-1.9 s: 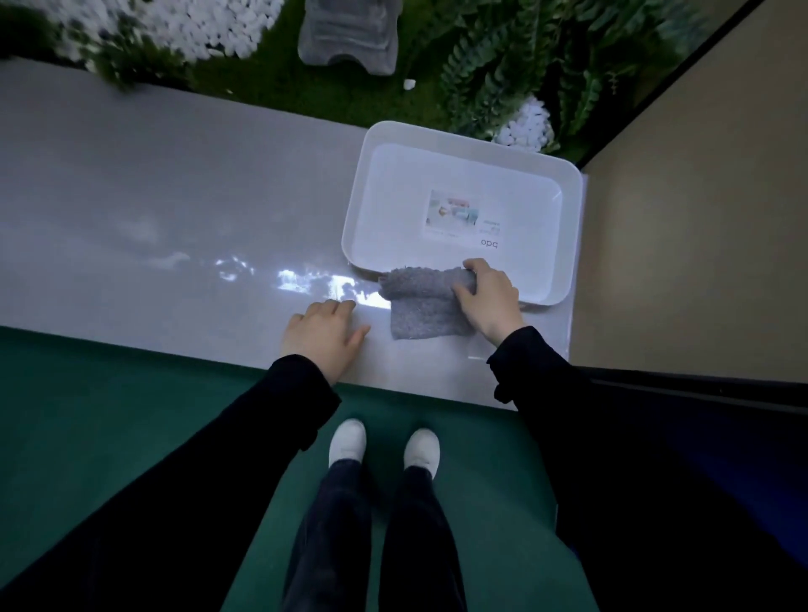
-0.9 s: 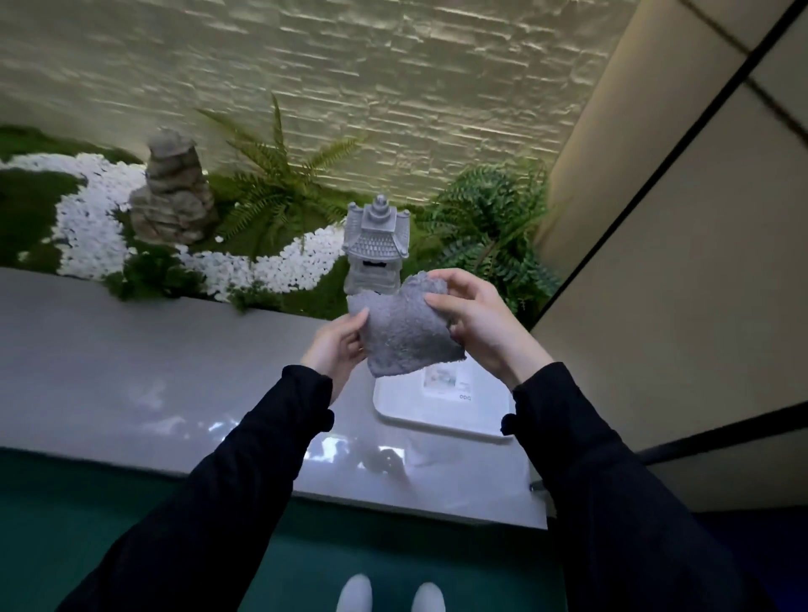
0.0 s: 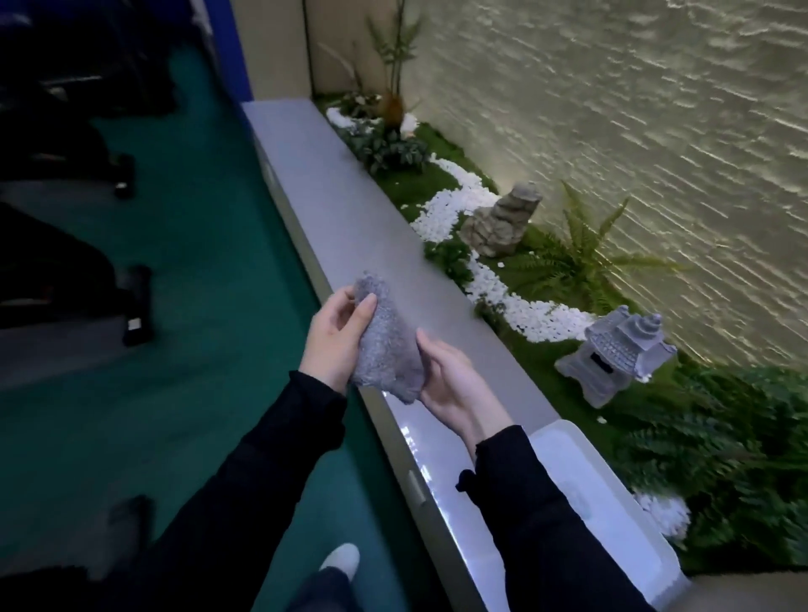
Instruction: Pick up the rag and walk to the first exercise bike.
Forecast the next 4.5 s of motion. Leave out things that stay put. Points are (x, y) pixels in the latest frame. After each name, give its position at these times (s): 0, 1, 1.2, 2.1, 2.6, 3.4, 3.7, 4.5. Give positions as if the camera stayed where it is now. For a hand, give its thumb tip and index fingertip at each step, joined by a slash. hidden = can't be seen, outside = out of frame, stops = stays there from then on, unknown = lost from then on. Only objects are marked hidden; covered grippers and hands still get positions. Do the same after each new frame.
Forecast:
gray rag: (385, 343) outside outside hidden hidden hidden hidden hidden
left hand: (373, 297)/(379, 302) outside outside unknown
right hand: (413, 330)/(396, 333) outside outside unknown

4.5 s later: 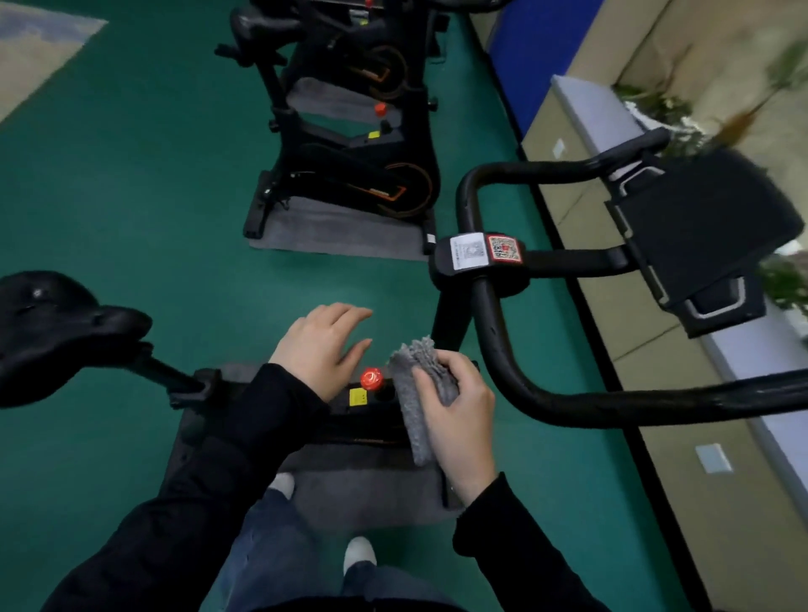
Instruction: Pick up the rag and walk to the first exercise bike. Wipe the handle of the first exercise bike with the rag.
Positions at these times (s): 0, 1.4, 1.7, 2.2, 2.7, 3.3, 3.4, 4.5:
gray rag: (420, 396) (496, 328) (515, 340) (503, 326) (482, 292) (481, 306) (476, 313) (452, 340)
left hand: (365, 339)/(364, 312) (449, 282)/(474, 251) (452, 275)/(475, 251) (452, 275)/(476, 249) (453, 287)/(478, 252) (445, 278)/(476, 250) (446, 280)/(476, 250) (437, 277)/(473, 250)
right hand: (417, 369)/(420, 362) (517, 301)/(524, 303) (524, 308)/(524, 312) (516, 297)/(518, 306) (492, 280)/(498, 277) (493, 298)/(509, 291) (486, 302)/(517, 294) (459, 329)/(470, 332)

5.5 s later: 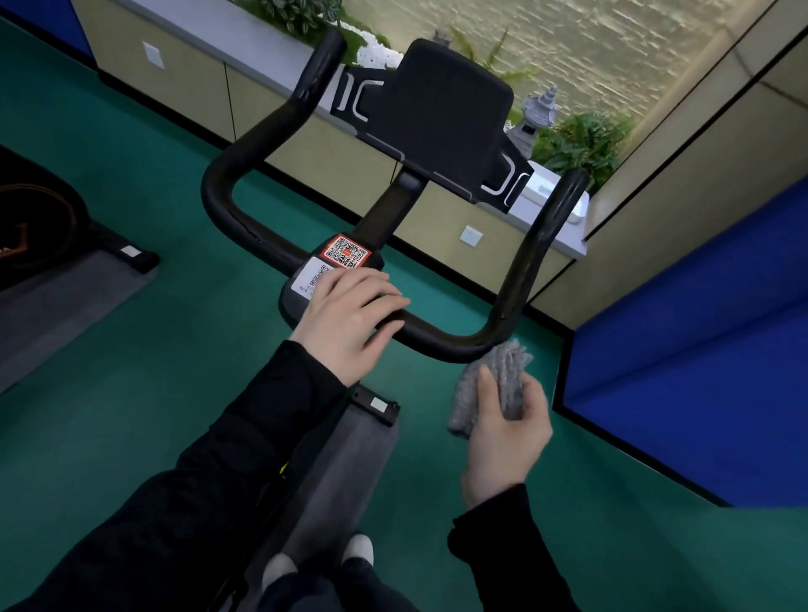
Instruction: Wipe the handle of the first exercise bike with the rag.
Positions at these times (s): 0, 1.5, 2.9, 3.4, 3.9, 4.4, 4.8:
gray rag: (489, 386) (449, 315) (488, 368) (448, 380) (475, 379) (496, 374) (511, 335)
left hand: (396, 318)/(399, 302) (397, 325)/(399, 303) (405, 321)/(398, 304) (404, 320)/(396, 303) (447, 322)/(430, 308) (471, 336)/(450, 334) (473, 337)/(452, 335)
right hand: (485, 371)/(494, 374) (431, 305)/(433, 304) (494, 364)/(494, 350) (442, 383)/(462, 362) (476, 376)/(485, 352) (505, 370)/(515, 351) (509, 351)/(505, 327)

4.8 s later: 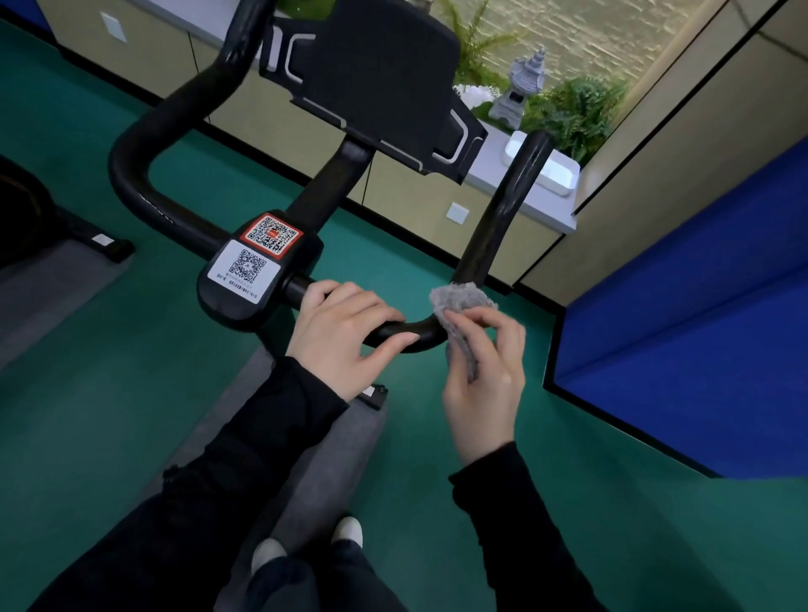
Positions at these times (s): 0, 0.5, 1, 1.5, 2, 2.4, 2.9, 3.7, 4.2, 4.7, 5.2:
gray rag: (462, 321) (469, 315) (477, 320) (486, 312) (477, 314) (465, 314) (462, 305) (482, 259) (452, 275) (441, 270) (468, 253)
left hand: (416, 325)/(398, 322) (415, 325)/(398, 325) (414, 326)/(395, 326) (455, 324)/(426, 317) (469, 321)/(445, 309) (474, 322)/(449, 306) (469, 321)/(447, 309) (460, 321)/(444, 313) (458, 324)/(442, 312) (461, 325)/(441, 318) (470, 311)/(445, 313)
right hand: (461, 338)/(455, 313) (470, 318)/(471, 299) (479, 309)/(481, 297) (481, 300)/(488, 299) (484, 299)/(486, 296) (472, 301)/(468, 289) (467, 295)/(456, 279) (477, 262)/(468, 253) (443, 277)/(438, 280) (438, 279)/(436, 286) (465, 256)/(454, 253)

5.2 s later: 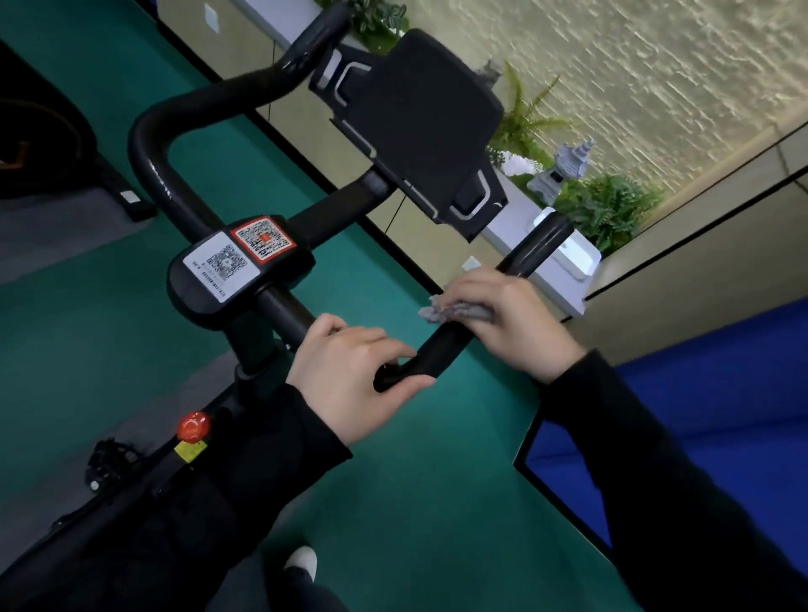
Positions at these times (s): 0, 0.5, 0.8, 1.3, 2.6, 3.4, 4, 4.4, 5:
gray rag: (456, 310) (483, 338) (493, 327) (476, 351) (506, 299) (522, 280) (528, 270) (544, 259) (498, 325)
left hand: (437, 371)/(414, 364) (450, 352)/(442, 330) (454, 351)/(444, 329) (451, 351)/(444, 328) (475, 328)/(464, 293) (477, 323)/(464, 287) (481, 322)/(466, 283) (474, 337)/(464, 300) (469, 341)/(461, 301)
right hand: (452, 312)/(442, 306) (475, 338)/(486, 319) (494, 324)/(505, 307) (477, 342)/(479, 327) (495, 300)/(506, 284) (518, 289)/(525, 264) (519, 270)/(528, 254) (533, 257)/(546, 244) (505, 317)/(510, 304)

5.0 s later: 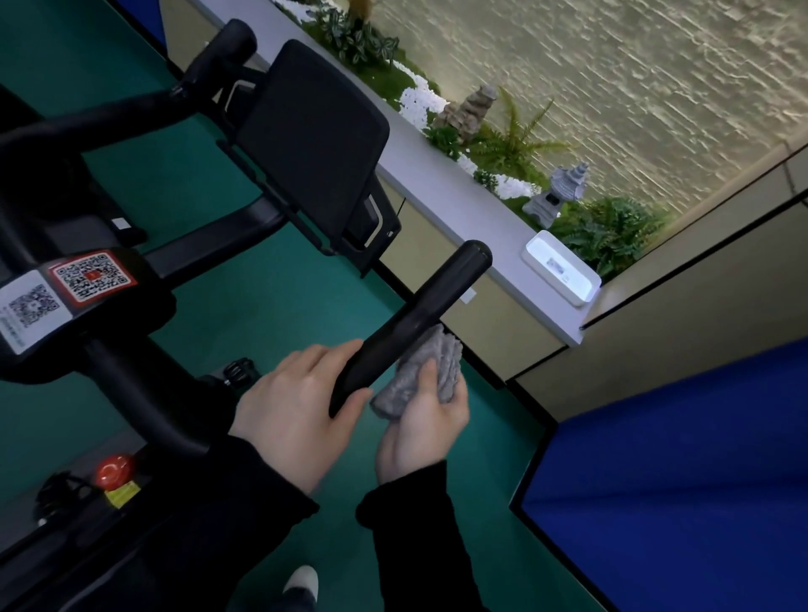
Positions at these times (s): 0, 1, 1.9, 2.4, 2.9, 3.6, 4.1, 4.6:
gray rag: (420, 371) (412, 354) (479, 248) (382, 320) (461, 233) (483, 296) (459, 379) (547, 543)
left hand: (366, 395)/(359, 346) (361, 400)/(357, 346) (368, 397)/(360, 346) (370, 382)/(360, 330) (369, 384)/(361, 335) (368, 387)/(360, 337) (373, 396)/(357, 336) (456, 506)/(461, 454)
right hand: (428, 362)/(436, 346) (421, 340)/(407, 323) (480, 240)/(458, 228) (385, 309)/(361, 313) (473, 227)/(453, 228) (488, 278)/(483, 262) (478, 363)/(473, 354) (572, 528)/(561, 507)

